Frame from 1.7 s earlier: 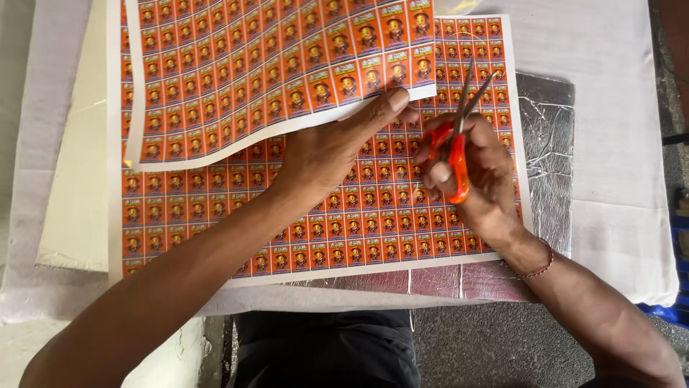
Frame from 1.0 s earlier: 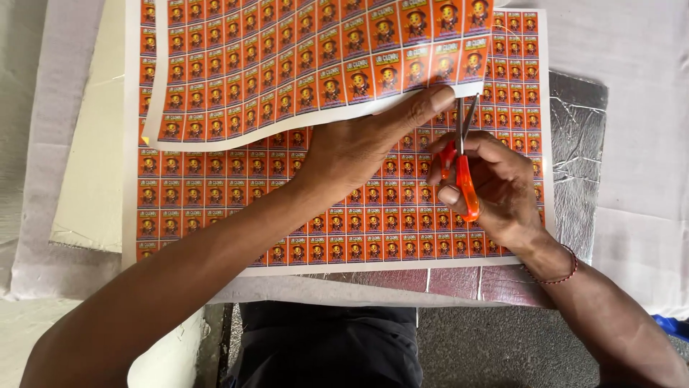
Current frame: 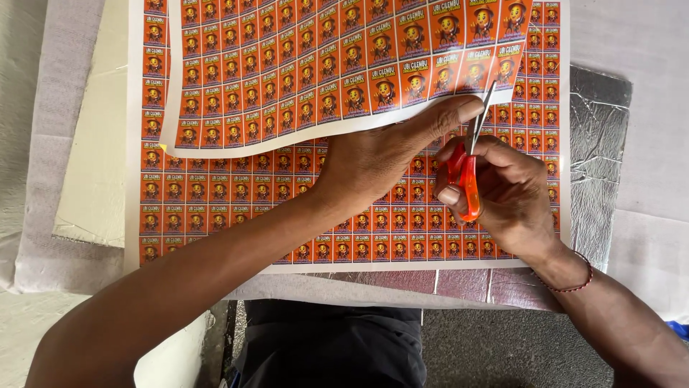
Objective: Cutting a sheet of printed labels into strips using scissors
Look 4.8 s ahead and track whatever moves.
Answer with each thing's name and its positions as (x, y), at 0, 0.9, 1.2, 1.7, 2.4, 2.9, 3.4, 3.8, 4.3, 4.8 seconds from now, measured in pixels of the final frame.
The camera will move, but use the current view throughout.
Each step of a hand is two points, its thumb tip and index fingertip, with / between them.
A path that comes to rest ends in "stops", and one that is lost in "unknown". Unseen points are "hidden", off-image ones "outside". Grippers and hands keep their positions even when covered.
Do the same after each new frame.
orange-handled scissors: (469, 158) (469, 160) (471, 157) (470, 156) (470, 155) (472, 150) (482, 150) stops
sheet of orange printed labels: (339, 63) (340, 69) (340, 51) (342, 58) (344, 60) (335, 47) (360, 52) (356, 56) stops
left hand: (447, 141)/(470, 107) (445, 137)/(469, 107) (432, 141)/(466, 109) (440, 143)/(464, 105) (447, 141)/(470, 100) (398, 115)/(406, 59) (414, 105)/(436, 70) (376, 108)/(426, 74) (387, 104)/(426, 74) (384, 106)/(427, 79)
right hand: (441, 191)/(446, 160) (440, 194)/(444, 166) (440, 193)/(444, 167) (439, 191)/(444, 163) (439, 189)/(443, 164) (441, 187)/(447, 164) (452, 186)/(453, 160) (451, 187)/(458, 160) stops

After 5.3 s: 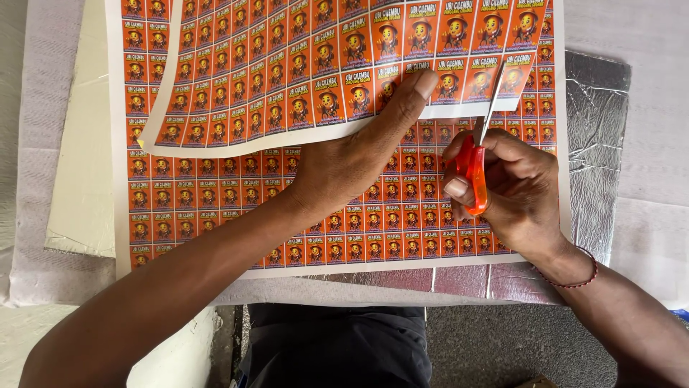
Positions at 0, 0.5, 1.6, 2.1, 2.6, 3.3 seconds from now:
left hand: (374, 108)/(418, 80) (376, 110)/(418, 79) (392, 124)/(435, 93) (388, 114)/(439, 94) (415, 141)/(444, 103) (411, 149)/(446, 115)
right hand: (448, 184)/(453, 161) (446, 184)/(454, 165) (451, 174)/(456, 153) (450, 175)/(458, 158) (452, 173)/(457, 154) (458, 176)/(458, 144)

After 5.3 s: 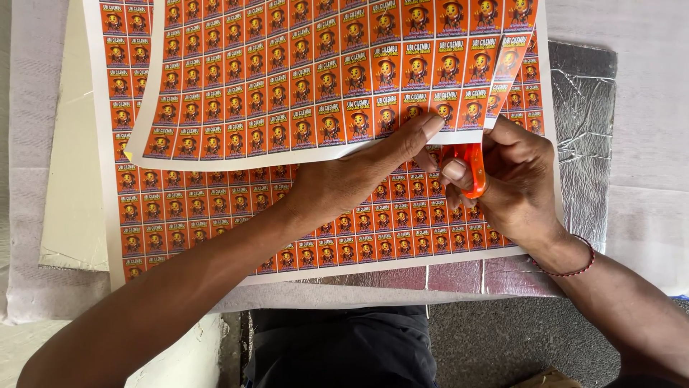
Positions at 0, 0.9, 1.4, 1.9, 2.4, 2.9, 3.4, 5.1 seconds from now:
orange-handled scissors: (476, 153) (480, 157) (483, 161) (481, 159) (482, 161) (485, 163) (494, 163) (491, 164)
left hand: (380, 139)/(430, 120) (406, 172)/(435, 131) (409, 171)/(438, 137) (380, 132)/(426, 122) (381, 138)/(432, 131) (383, 135)/(434, 128) (442, 143)/(438, 172) (431, 162)/(447, 167)
right hand: (446, 168)/(446, 139) (452, 166)/(452, 142) (455, 165)/(458, 135) (454, 162)/(452, 131) (453, 162)/(450, 135) (455, 161)/(454, 137) (463, 161)/(465, 138) (456, 162)/(461, 138)

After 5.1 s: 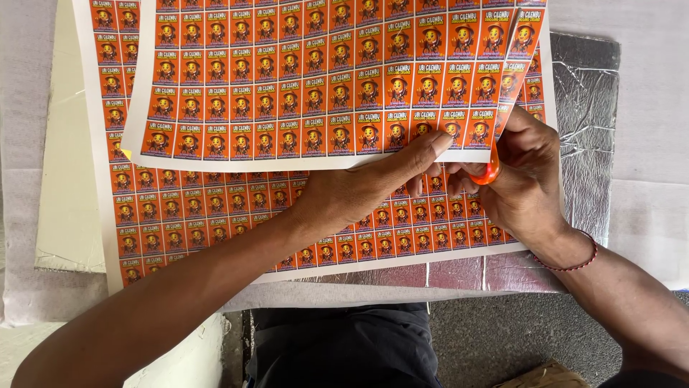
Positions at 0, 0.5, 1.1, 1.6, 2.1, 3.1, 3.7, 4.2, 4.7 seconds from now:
orange-handled scissors: (493, 161) (492, 159) (497, 158) (498, 156) (497, 157) (497, 155) (500, 148) stops
left hand: (432, 160)/(447, 164) (425, 166)/(451, 158) (433, 153)/(451, 168) (438, 153)/(438, 186) (430, 174)/(454, 170) (432, 157)/(448, 177) (402, 140)/(441, 140) (429, 138)/(437, 171) (398, 147)/(440, 141)
right hand: (458, 159)/(462, 134) (459, 160)/(467, 138) (465, 156)/(469, 144) (470, 156)/(472, 133) (468, 154)/(475, 145) (470, 156)/(471, 135) (470, 157)/(473, 121) (468, 154)/(473, 133) (469, 152)/(473, 134)

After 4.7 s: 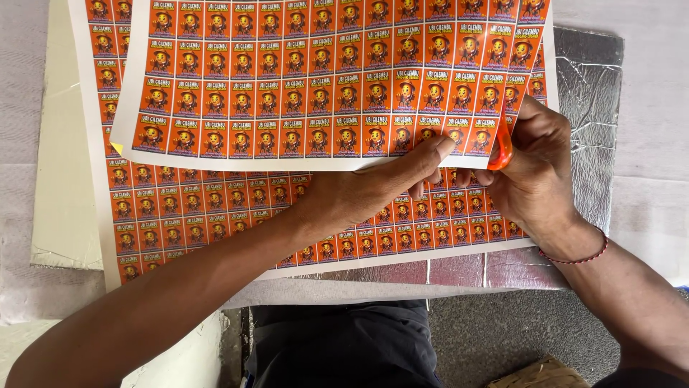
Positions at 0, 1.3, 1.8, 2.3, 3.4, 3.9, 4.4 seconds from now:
left hand: (400, 142)/(443, 136) (444, 153)/(428, 190) (411, 151)/(416, 155) (401, 150)/(425, 151) (403, 149)/(423, 157) (433, 149)/(424, 190) (448, 165)/(433, 206)
right hand: (473, 147)/(477, 129) (473, 143)/(475, 115) (468, 144)/(475, 118) (467, 137)/(474, 109) (468, 138)/(474, 106) (460, 134)/(472, 110) (468, 130)/(480, 109)

